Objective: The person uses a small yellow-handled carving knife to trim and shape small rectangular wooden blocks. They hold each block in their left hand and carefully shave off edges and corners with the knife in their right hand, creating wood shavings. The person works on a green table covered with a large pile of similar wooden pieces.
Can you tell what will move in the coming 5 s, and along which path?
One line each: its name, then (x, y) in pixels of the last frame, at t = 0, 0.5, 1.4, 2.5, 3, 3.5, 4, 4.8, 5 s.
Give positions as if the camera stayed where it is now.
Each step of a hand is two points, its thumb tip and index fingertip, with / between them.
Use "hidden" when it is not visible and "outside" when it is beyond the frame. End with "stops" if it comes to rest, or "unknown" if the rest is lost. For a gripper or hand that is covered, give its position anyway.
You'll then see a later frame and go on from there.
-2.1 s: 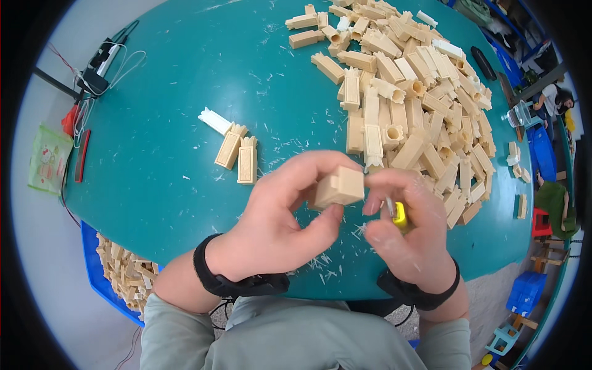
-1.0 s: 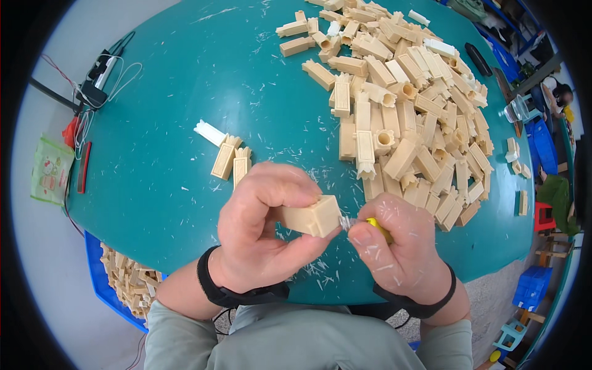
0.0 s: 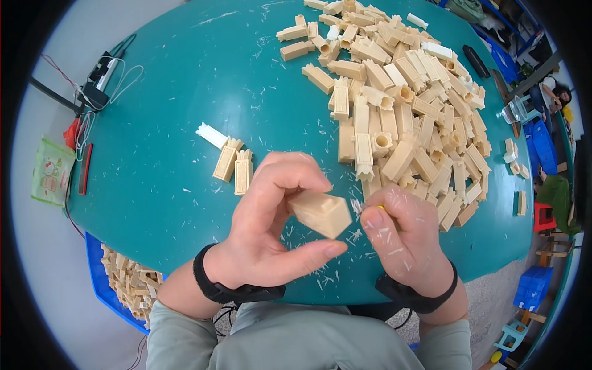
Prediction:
yellow-handled carving knife: (375, 209) (376, 220) (376, 230) (379, 211) (379, 211) (451, 166) (428, 207) (422, 197) (407, 213)
tan carved rectangular block: (321, 212) (320, 215) (322, 213) (320, 206) (328, 217) (286, 185) (257, 163) stops
tan carved rectangular block: (400, 160) (400, 160) (400, 160) (400, 160) (400, 160) (400, 160) (359, 198) (338, 212) (343, 222)
left hand: (335, 245)/(320, 183) (331, 229)/(329, 190) (326, 242)/(320, 192) (330, 229)/(323, 187) (327, 221)/(328, 210) (267, 164)/(273, 145) (340, 219)/(345, 173) (334, 245)/(345, 197) (339, 240)/(339, 163)
right hand: (356, 220)/(371, 218) (354, 234)/(370, 228) (344, 246)/(369, 232) (360, 221)/(372, 223) (354, 211)/(372, 218) (421, 154)/(433, 146) (386, 205)/(390, 181) (383, 195)/(384, 184) (368, 218)/(370, 200)

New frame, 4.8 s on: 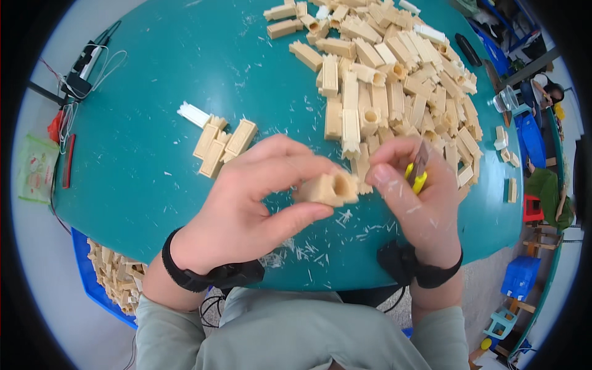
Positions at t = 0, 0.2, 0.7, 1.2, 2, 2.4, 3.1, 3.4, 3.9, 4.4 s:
yellow-handled carving knife: (417, 174) (402, 191) (379, 200) (396, 194) (365, 207) (362, 207) (411, 168) (401, 190) (371, 202) (364, 205)
tan carved rectangular block: (327, 190) (333, 201) (333, 180) (346, 173) (344, 152) (340, 151) (351, 172) (337, 168) (296, 182) (294, 187)
left hand: (323, 227)/(335, 173) (329, 220)/(328, 135) (319, 201)/(308, 149) (313, 193)/(314, 166) (316, 205)/(315, 188) (313, 204)/(312, 186) (321, 216)/(316, 199) (320, 192)/(322, 139) (316, 204)/(293, 155) (309, 199)/(282, 165)
right hand: (376, 172)/(376, 159) (360, 196)/(361, 177) (339, 211)/(342, 179) (346, 200)/(358, 166) (336, 221)/(354, 206) (330, 218)/(351, 204) (377, 173)/(375, 164) (355, 186)/(365, 157) (339, 219)/(353, 203) (331, 220)/(349, 204)

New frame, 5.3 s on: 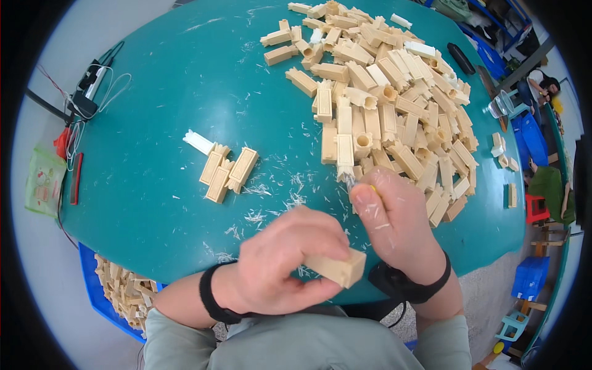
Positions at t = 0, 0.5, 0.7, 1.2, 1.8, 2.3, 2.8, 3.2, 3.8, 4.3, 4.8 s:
yellow-handled carving knife: (369, 189) (359, 223) (360, 221) (361, 227) (356, 210) (365, 219) (365, 215) (356, 214) (343, 213) (348, 189) (382, 209)
tan carved rectangular block: (335, 265) (299, 222) (301, 221) (299, 218) (312, 207) (307, 207) (312, 217) (314, 235) (302, 209) (312, 229) (330, 202)
left hand: (337, 267)/(332, 245) (316, 242)/(301, 201) (321, 253)/(310, 215) (319, 241)/(308, 204) (329, 241)/(322, 196) (324, 233)/(317, 184) (323, 242)/(316, 201) (322, 261)/(329, 211) (310, 219)/(302, 197) (315, 230)/(309, 209) (310, 209)/(308, 164)
right hand: (348, 199)/(363, 197) (335, 235)/(355, 226) (336, 226)/(358, 217) (336, 242)/(356, 231) (349, 213)/(359, 217) (343, 233)/(357, 225) (335, 230)/(361, 219) (362, 191)/(374, 200) (341, 218)/(356, 224) (347, 200)/(363, 210) (343, 211)/(354, 203)

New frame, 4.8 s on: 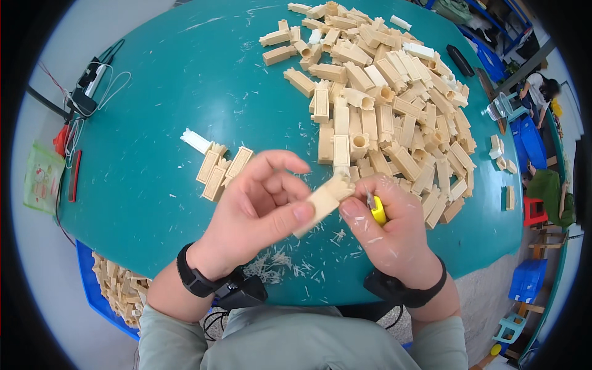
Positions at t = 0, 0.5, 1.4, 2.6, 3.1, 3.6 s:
yellow-handled carving knife: (376, 209) (375, 215) (380, 174) (339, 210) (350, 217) (351, 219)
tan carved rectangular block: (324, 202) (323, 224) hidden (249, 168) stops
cream carved rectangular block: (341, 154) (341, 154) (361, 140) (300, 196) (291, 203) (291, 204)
left hand: (304, 209)/(302, 164) (315, 226)/(325, 172) (315, 185)/(318, 170) (307, 218)/(294, 176) (305, 220)/(286, 184) (305, 221)/(281, 186)
right hand: (337, 210)/(349, 203) (338, 218)/(349, 208) (361, 173)/(369, 169) (337, 219)/(341, 212) (323, 228)/(339, 218) (322, 227)/(342, 219)

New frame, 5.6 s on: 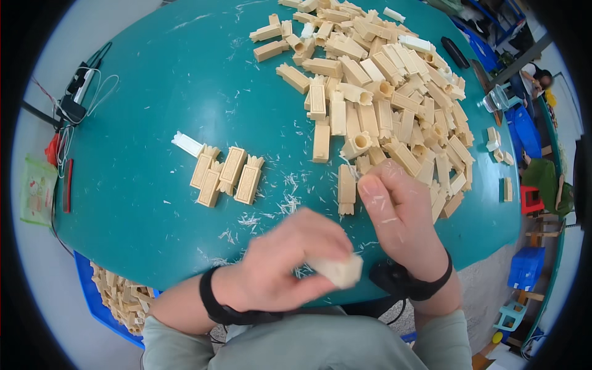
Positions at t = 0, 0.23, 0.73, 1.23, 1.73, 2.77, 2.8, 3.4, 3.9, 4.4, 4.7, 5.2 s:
yellow-handled carving knife: (359, 178) (348, 195) (366, 227) (368, 217) (351, 199) (357, 188) (356, 188) (376, 215) (359, 217) (348, 227) (349, 225) (391, 184)
cream carved rectangular block: (337, 268) (304, 208) (301, 214) (307, 229) (300, 210) (295, 209) (291, 202) (322, 224) (321, 188) (320, 181) (317, 180) (300, 201)
left hand: (338, 269)/(335, 249) (322, 236)/(313, 188) (319, 238)/(309, 188) (314, 252)/(308, 213) (309, 232)/(306, 194) (306, 225)/(290, 198) (304, 220)/(288, 190) (323, 248)/(321, 175) (302, 216)/(298, 204) (304, 219)/(297, 218) (301, 220)/(295, 218) (295, 200)/(282, 175)
right hand: (356, 188)/(366, 193) (348, 204)/(357, 208) (337, 243)/(356, 228) (338, 235)/(360, 217) (351, 210)/(358, 214) (349, 199)/(359, 203) (347, 203)/(357, 204) (338, 222)/(349, 213) (340, 231)/(352, 222) (322, 242)/(341, 230) (320, 237)/(344, 227) (359, 188)/(371, 177)

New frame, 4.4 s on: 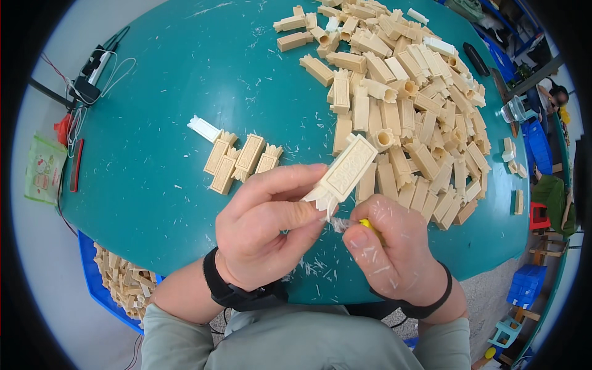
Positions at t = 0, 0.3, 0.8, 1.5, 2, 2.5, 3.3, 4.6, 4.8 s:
yellow-handled carving knife: (364, 225) (366, 222) (411, 183) (422, 165) (411, 202) (398, 209) (366, 222) stops
cream carved rectangular block: (343, 174) (339, 172) (317, 194) (282, 183) (257, 176) hidden hidden hidden hidden
beige hollow carved block: (381, 140) (381, 140) (381, 140) (377, 151) (346, 218) (345, 194) (347, 176) (343, 173) (339, 173)
left hand: (320, 213)/(314, 211) (317, 214)/(312, 210) (312, 193)/(300, 166) (327, 188)/(325, 157) (339, 222)/(343, 164) (324, 208)/(324, 169) (325, 223)/(321, 211) (315, 220)/(315, 212) (315, 221)/(313, 214)
right hand: (337, 238)/(357, 227) (336, 232)/(360, 224) (378, 185)/(391, 176) (391, 162)/(400, 142) (370, 207)/(374, 166) (349, 223)/(362, 189) (341, 234)/(356, 222) (332, 240)/(354, 226) (331, 237)/(355, 223)

